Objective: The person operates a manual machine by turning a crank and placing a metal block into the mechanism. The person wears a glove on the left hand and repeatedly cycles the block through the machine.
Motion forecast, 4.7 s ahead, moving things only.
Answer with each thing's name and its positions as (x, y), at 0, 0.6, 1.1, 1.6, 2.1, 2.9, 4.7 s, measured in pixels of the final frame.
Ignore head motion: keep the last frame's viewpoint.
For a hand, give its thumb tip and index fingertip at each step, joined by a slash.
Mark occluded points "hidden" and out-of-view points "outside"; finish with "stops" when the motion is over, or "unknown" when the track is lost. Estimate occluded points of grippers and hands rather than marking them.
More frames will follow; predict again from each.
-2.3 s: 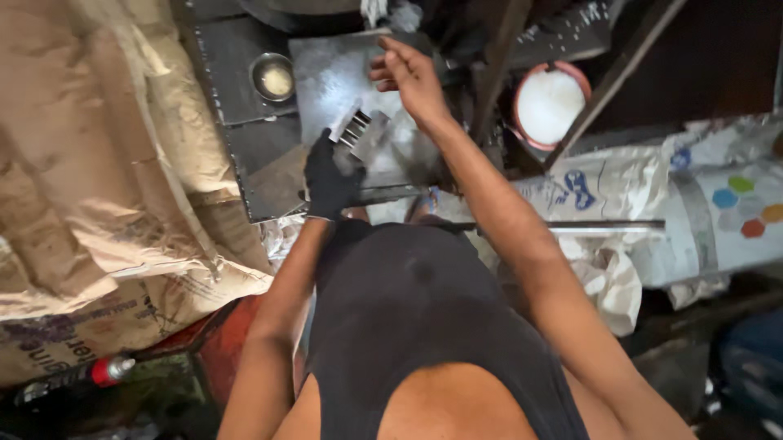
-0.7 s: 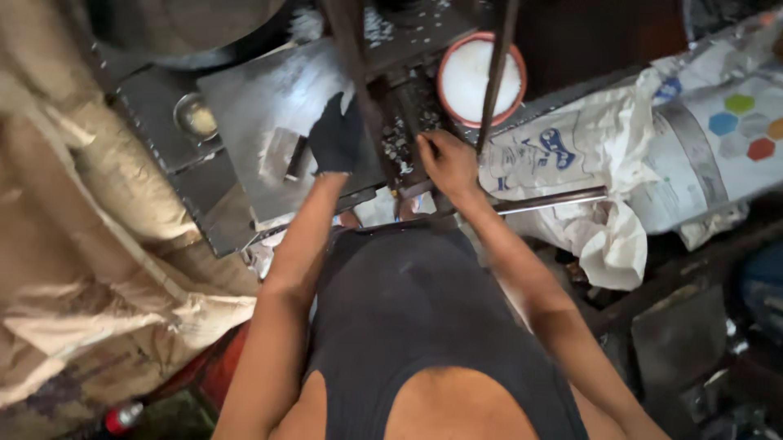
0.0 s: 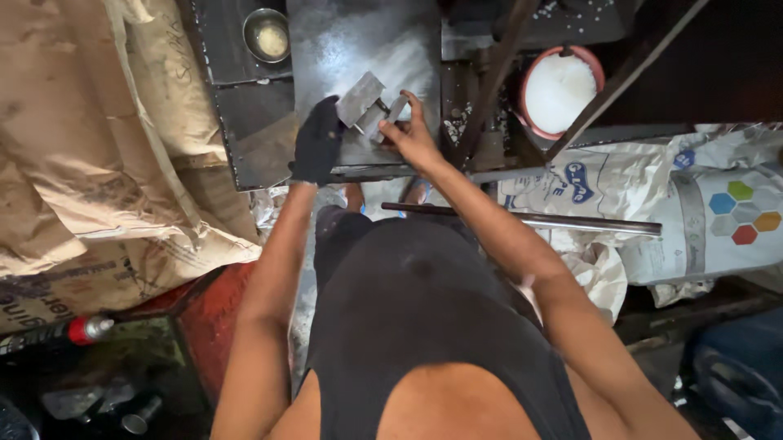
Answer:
metal mold block: (369, 105) (379, 94) (464, 32) (461, 32) (457, 46) hidden (537, 65)
steel crank bar: (495, 218) (495, 218) (495, 218) (495, 218) (495, 218) (506, 229) (553, 231)
left hand: (333, 112)/(333, 99) (387, 123)/(363, 84) (462, 60)/(442, 8) (477, 52)/(465, 27) (456, 60)/(456, 60) (434, 204)/(433, 202) (530, 124)/(532, 125)
right hand: (381, 122)/(404, 90) (478, 146)/(476, 136) (528, 128)/(533, 120) (521, 125)/(525, 121) (528, 141)/(533, 138) (556, 210)/(533, 208) outside

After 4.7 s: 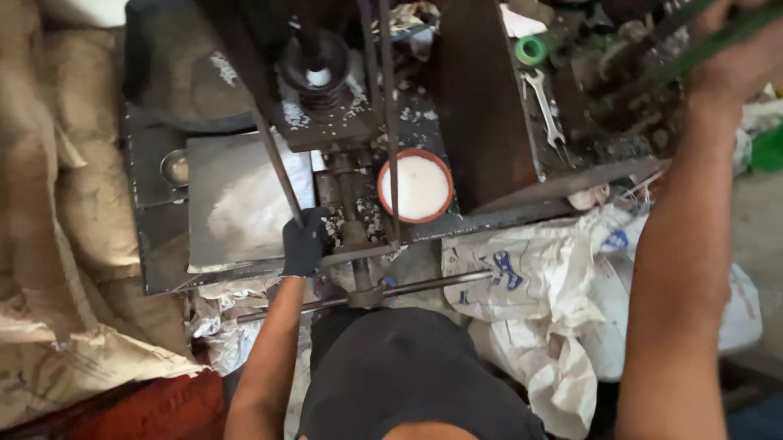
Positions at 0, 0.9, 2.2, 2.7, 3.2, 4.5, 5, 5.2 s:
steel crank bar: (365, 297) (365, 297) (365, 297) (365, 297) (368, 307) (376, 321) (393, 311) (393, 311)
black-handled machine lever: (722, 61) (693, 84) hidden hidden hidden hidden hidden hidden
left hand: (319, 214)/(326, 215) (313, 220)/(322, 221) (315, 219)/(324, 223) (299, 254)/(296, 247) (289, 337)/(278, 333) (293, 288)/(303, 288) (267, 237)/(273, 241) (312, 206)/(310, 198)
right hand: (774, 2)/(760, 12) (703, 22)/(696, 27) unknown

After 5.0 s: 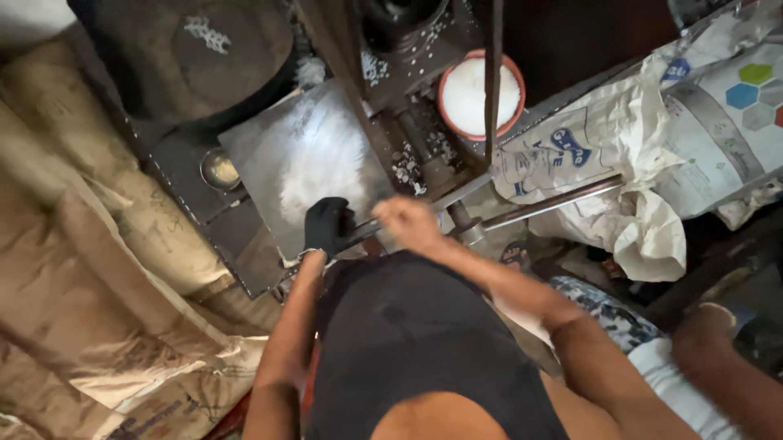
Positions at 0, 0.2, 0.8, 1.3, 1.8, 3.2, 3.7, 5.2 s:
metal mold block: hidden hidden hidden (308, 181) (297, 189) (312, 183) (312, 183) (346, 183)
left hand: (342, 202)/(347, 203) (375, 154)/(366, 145) (374, 120)/(356, 98) (321, 194)/(284, 182) (281, 225)/(288, 220) (365, 140)/(355, 130) (341, 128)/(336, 121) (358, 206)/(338, 154)
right hand: (384, 214)/(384, 219) (441, 92)/(440, 103) (424, 95)/(418, 94) (413, 170)/(412, 167) (329, 236)/(296, 232) (435, 167)/(436, 161) (433, 165)/(435, 159) (436, 158)/(440, 156)

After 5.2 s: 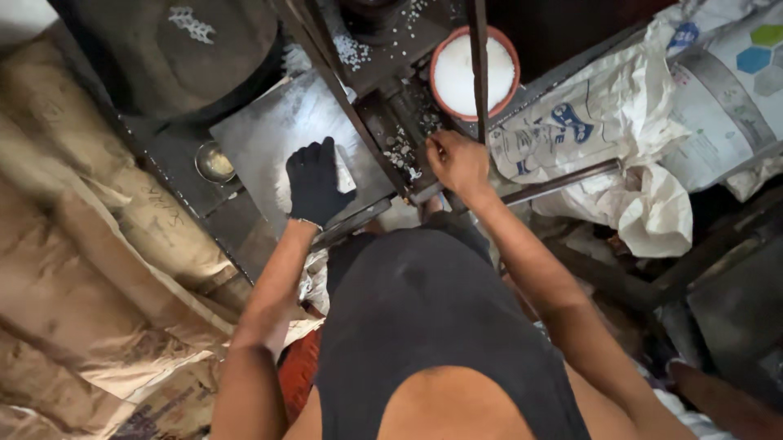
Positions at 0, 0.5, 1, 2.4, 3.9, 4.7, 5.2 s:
metal mold block: (339, 172) (337, 166) (333, 176) (298, 180) (298, 180) (312, 177) (322, 160)
left hand: (352, 195)/(329, 143) (343, 191)/(324, 141) (342, 200)/(328, 148) (259, 201)/(253, 190) (365, 128)/(341, 104) (324, 219)/(307, 208) (310, 200)/(273, 180)
right hand: (430, 144)/(434, 141) (432, 143)/(433, 136) (430, 145)/(432, 138) (354, 186)/(351, 189) (425, 152)/(429, 151) (339, 197)/(342, 159) (314, 179)/(321, 159)

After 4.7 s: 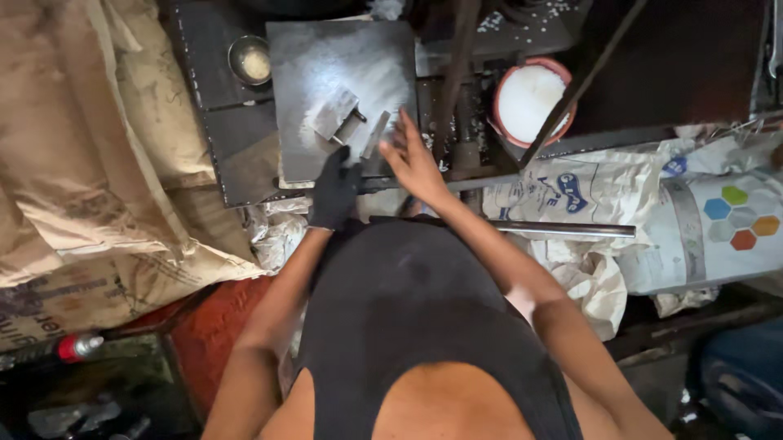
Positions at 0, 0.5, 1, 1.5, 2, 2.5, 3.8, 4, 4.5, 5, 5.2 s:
metal mold block: (346, 121) (353, 110) (399, 75) (445, 51) (451, 49) (416, 58) stops
steel crank bar: (477, 226) (477, 226) (477, 226) (477, 226) (477, 226) (455, 220) (498, 211) (507, 213) (509, 240) stops
left hand: (355, 162)/(342, 143) (352, 136)/(323, 100) (394, 106)/(380, 64) (439, 68)/(424, 42) (459, 60)/(449, 34) (352, 131)/(356, 127) (400, 227)/(389, 223) (405, 224)/(393, 218) (446, 168)/(435, 149) (455, 131)/(459, 134) (451, 134)/(455, 134)
right hand: (384, 145)/(402, 112) (360, 119)/(371, 105) (494, 133)/(496, 132) (494, 129)/(497, 137) (497, 121)/(498, 132) (504, 217)/(513, 206) (661, 181)/(628, 194) (653, 171)/(626, 178) outside outside outside

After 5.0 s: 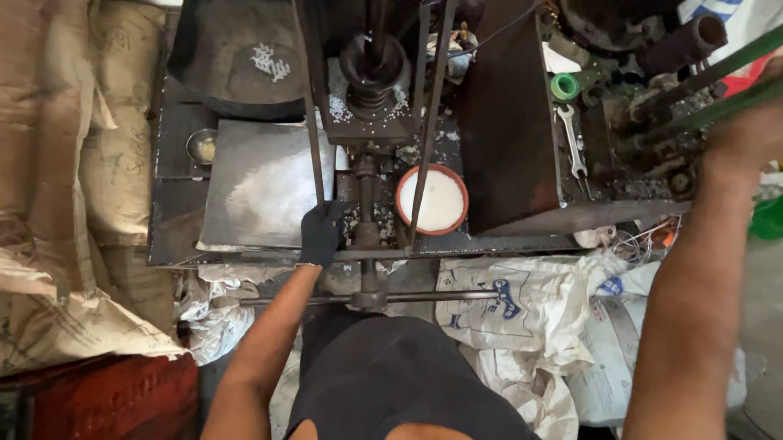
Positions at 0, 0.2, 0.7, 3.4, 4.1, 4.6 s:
steel crank bar: (369, 298) (369, 298) (369, 298) (369, 298) (356, 290) (346, 290)
black-handled machine lever: (734, 144) (727, 140) (718, 145) (712, 175) hidden hidden
left hand: (339, 203)/(345, 207) (335, 205)/(342, 207) (337, 208)/(347, 209) (324, 253)/(319, 248) (275, 315)/(268, 305) (283, 308)/(282, 300)
right hand: (755, 80)/(770, 76) (750, 81)/(752, 84) (746, 86)/(732, 94) (684, 239)/(710, 228) (501, 272)/(490, 282) (409, 301)/(389, 311)

